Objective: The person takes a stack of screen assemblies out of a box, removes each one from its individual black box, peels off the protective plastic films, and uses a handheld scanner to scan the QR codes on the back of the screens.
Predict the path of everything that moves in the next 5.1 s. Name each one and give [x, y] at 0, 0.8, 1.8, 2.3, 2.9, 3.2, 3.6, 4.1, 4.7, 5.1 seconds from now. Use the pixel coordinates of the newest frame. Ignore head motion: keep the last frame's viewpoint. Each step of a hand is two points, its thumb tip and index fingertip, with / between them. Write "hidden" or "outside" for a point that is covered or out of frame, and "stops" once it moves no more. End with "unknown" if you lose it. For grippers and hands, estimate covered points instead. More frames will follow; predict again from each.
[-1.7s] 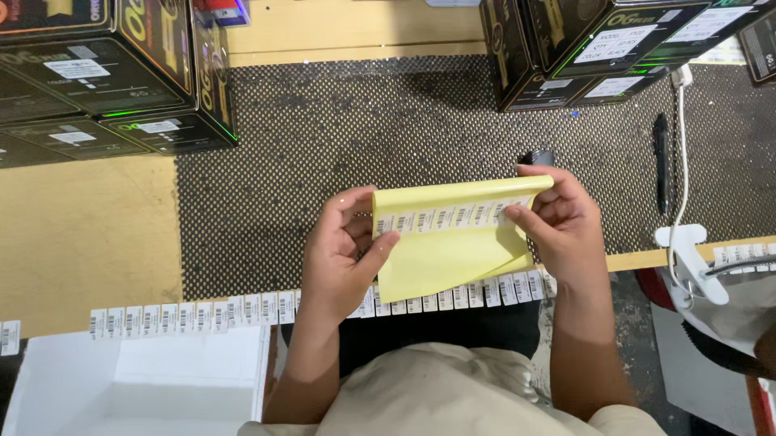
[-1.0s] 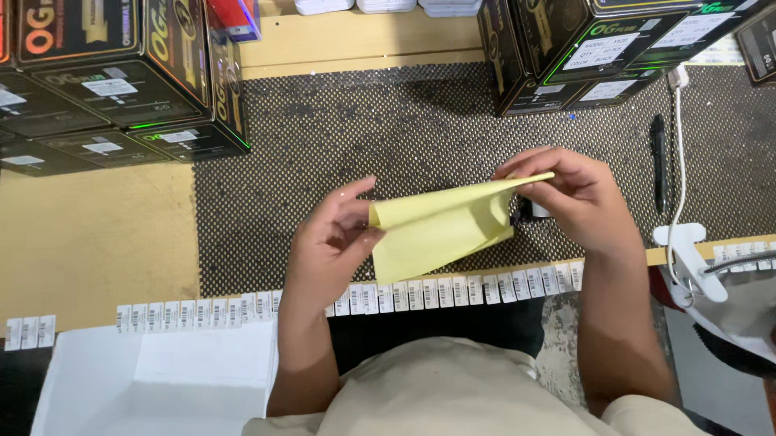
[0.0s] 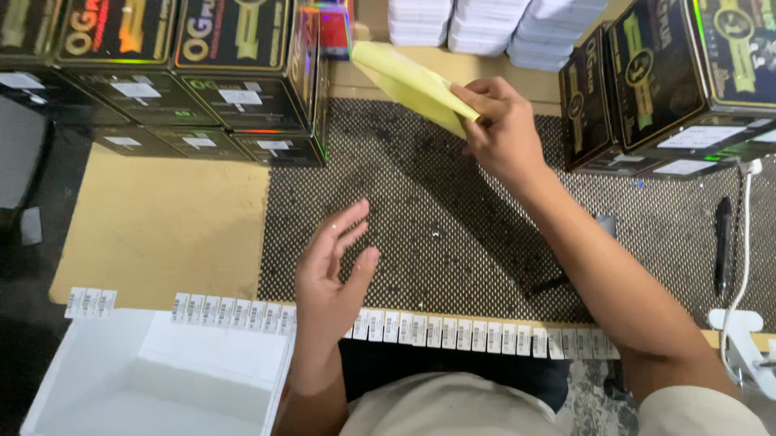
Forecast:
yellow barcode label sheet: [410, 85] [394, 32] outside [372, 30] stops
black OG Plus cardboard box: [240, 61] [240, 61] [240, 61] [240, 61] [252, 25] [293, 39] [378, 99] [481, 184] [475, 220] [486, 231]
left hand: [373, 249]/[362, 206] [371, 256]/[379, 234] [421, 291]/[429, 270] [401, 287]/[407, 269] [359, 276]/[364, 274] [328, 264]/[338, 261] [343, 258]/[345, 233] [483, 299]/[427, 240] [445, 284]/[434, 238] [435, 276]/[437, 223]
right hand: [461, 114]/[452, 88] [432, 47]/[441, 68] [359, 42]/outside [322, 30]/[315, 56] [285, 47]/[280, 59] [339, 60]/[317, 57] [431, 138]/[408, 127] [491, 243]/[488, 193] [513, 316]/[547, 232] [526, 279]/[560, 220]

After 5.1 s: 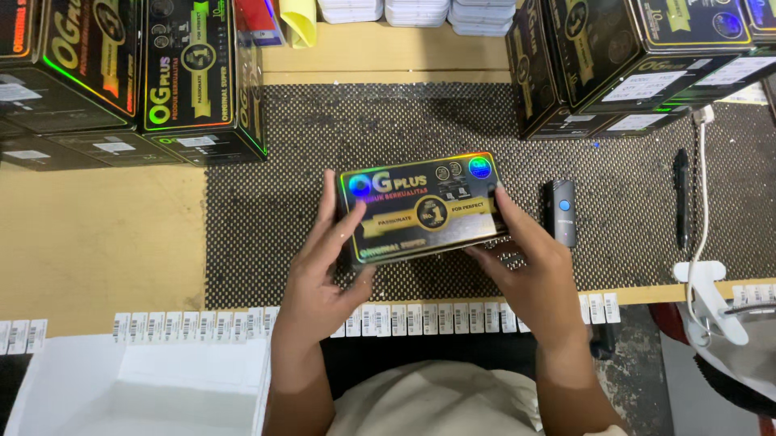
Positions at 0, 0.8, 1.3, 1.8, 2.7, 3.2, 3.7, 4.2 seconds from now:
black OG Plus cardboard box: [421, 210] [409, 206] [407, 208] [408, 214] [411, 177] [408, 182] [405, 174] [393, 182]
left hand: [372, 264]/[362, 206] [416, 283]/[403, 248] [414, 294]/[415, 264] [410, 297]/[407, 253] [413, 198]/[377, 145] [319, 193]/[329, 152] [302, 221]/[313, 190] [403, 291]/[399, 302]
right hand: [475, 255]/[499, 189] [422, 250]/[396, 184] [414, 258]/[392, 162] [435, 215]/[395, 175] [448, 273]/[439, 236] [535, 239]/[541, 207] [511, 220]/[508, 193] [403, 236]/[405, 201]

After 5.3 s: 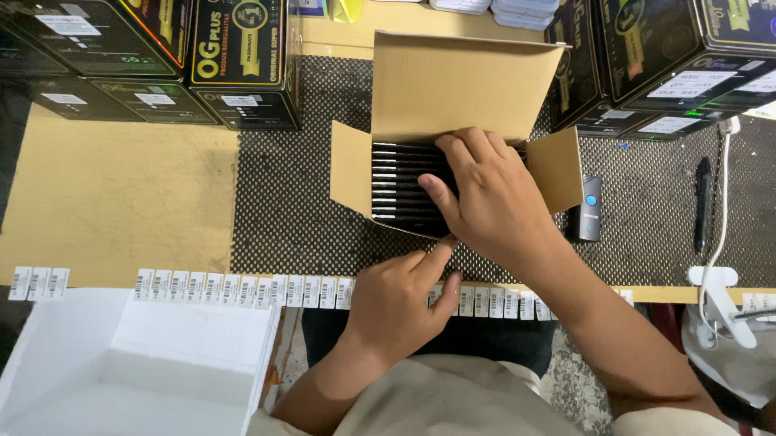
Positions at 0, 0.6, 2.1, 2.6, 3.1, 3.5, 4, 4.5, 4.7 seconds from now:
black OG Plus cardboard box: [443, 155] [438, 163] [420, 178] [346, 177] [379, 166] [358, 130] [310, 137] stops
stack of black OG Plus screen packs: [424, 184] [434, 186] [528, 185] [558, 194] [484, 192] [449, 168] [404, 165] stops
left hand: [452, 273]/[456, 241] [450, 276]/[457, 245] [389, 221]/[341, 133] [244, 212]/[268, 189] [296, 199]/[293, 176] [285, 191]/[302, 164] [263, 221]/[266, 154] [265, 219]/[267, 157] [260, 214]/[262, 161]
right hand: [422, 177]/[439, 145] [453, 237]/[430, 133] [524, 190]/[504, 163] [581, 194]/[552, 184] [471, 176]/[459, 187] [451, 156]/[444, 159] [413, 148]/[420, 137] [405, 143]/[426, 151] [410, 144]/[428, 157]

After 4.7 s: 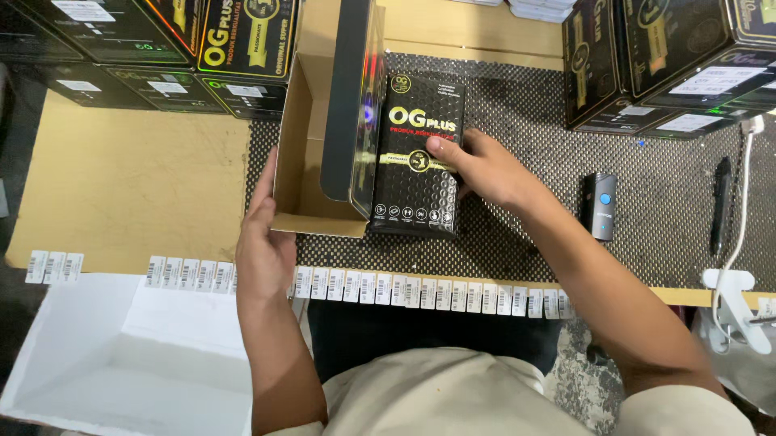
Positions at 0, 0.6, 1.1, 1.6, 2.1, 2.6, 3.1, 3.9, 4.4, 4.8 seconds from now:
black OG Plus cardboard box: [325, 127] [368, 130] stops
black OG Plus bubble sleeve: hidden [446, 165] [565, 236] [572, 245] [558, 254] [528, 225] [558, 249] [509, 184] [511, 203] [511, 203]
phone screen assembly with orange flex cable: hidden hidden hidden hidden hidden [621, 197] [645, 179] [583, 216] [558, 277] [523, 215]
left hand: [270, 206]/[273, 152] [239, 275]/[203, 205] [577, 315]/[549, 218] [555, 296]/[545, 216] [509, 292]/[547, 227] [487, 283]/[502, 216] [534, 305]/[525, 273] [524, 283]/[526, 219] [492, 313]/[547, 261] [496, 283]/[523, 209]
right hand: [422, 137]/[440, 151] [455, 168]/[462, 165] [560, 259]/[547, 236] [686, 267]/[663, 240] [617, 251]/[583, 251] [685, 207]/[644, 211] [718, 209]/[688, 194] [673, 219]/[627, 220] [603, 219]/[591, 261] [587, 247]/[577, 214]

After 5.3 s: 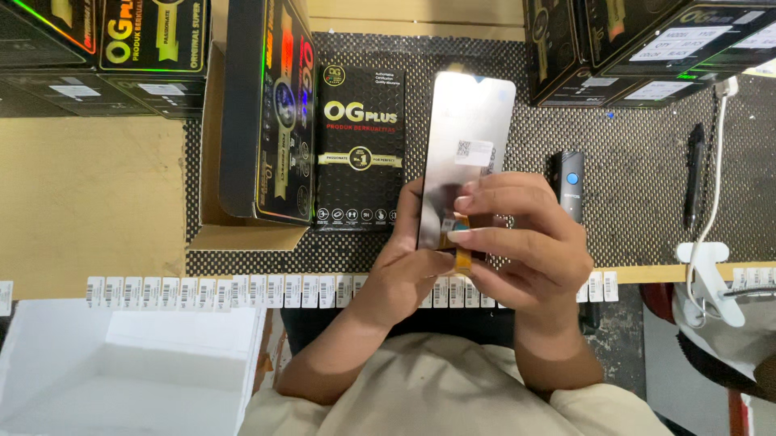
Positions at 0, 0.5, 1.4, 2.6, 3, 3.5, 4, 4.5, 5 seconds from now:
phone screen assembly with orange flex cable: [467, 163] [463, 153] [456, 154] [458, 156] [456, 155] [486, 149] [487, 149] [471, 155] [460, 158]
left hand: [456, 255]/[441, 184] [452, 246]/[442, 177] [462, 262]/[444, 176] [470, 284]/[449, 187] [468, 274]/[441, 173] [499, 264]/[470, 160] [495, 268]/[469, 161] [481, 246]/[459, 178] [468, 243]/[451, 184]
right hand: [468, 260]/[459, 235] [463, 246]/[463, 214] [478, 266]/[468, 225] [491, 291]/[489, 244] [492, 279]/[485, 230] [523, 266]/[530, 230] [530, 279]/[539, 234] [502, 244]/[500, 211] [486, 241]/[485, 215]

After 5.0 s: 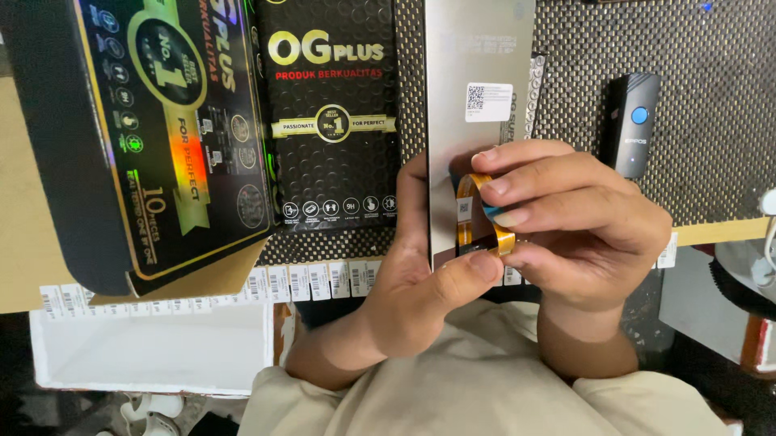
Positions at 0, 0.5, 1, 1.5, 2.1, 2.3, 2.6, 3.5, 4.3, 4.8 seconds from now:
right hand: [513, 256]/[512, 218] [523, 266]/[500, 245] [514, 279]/[516, 257] [513, 278]/[518, 261] [518, 277]/[520, 258] [517, 278]/[515, 262] [518, 277]/[520, 261] [511, 266]/[516, 252] [518, 277]/[525, 259] [516, 276]/[523, 256]

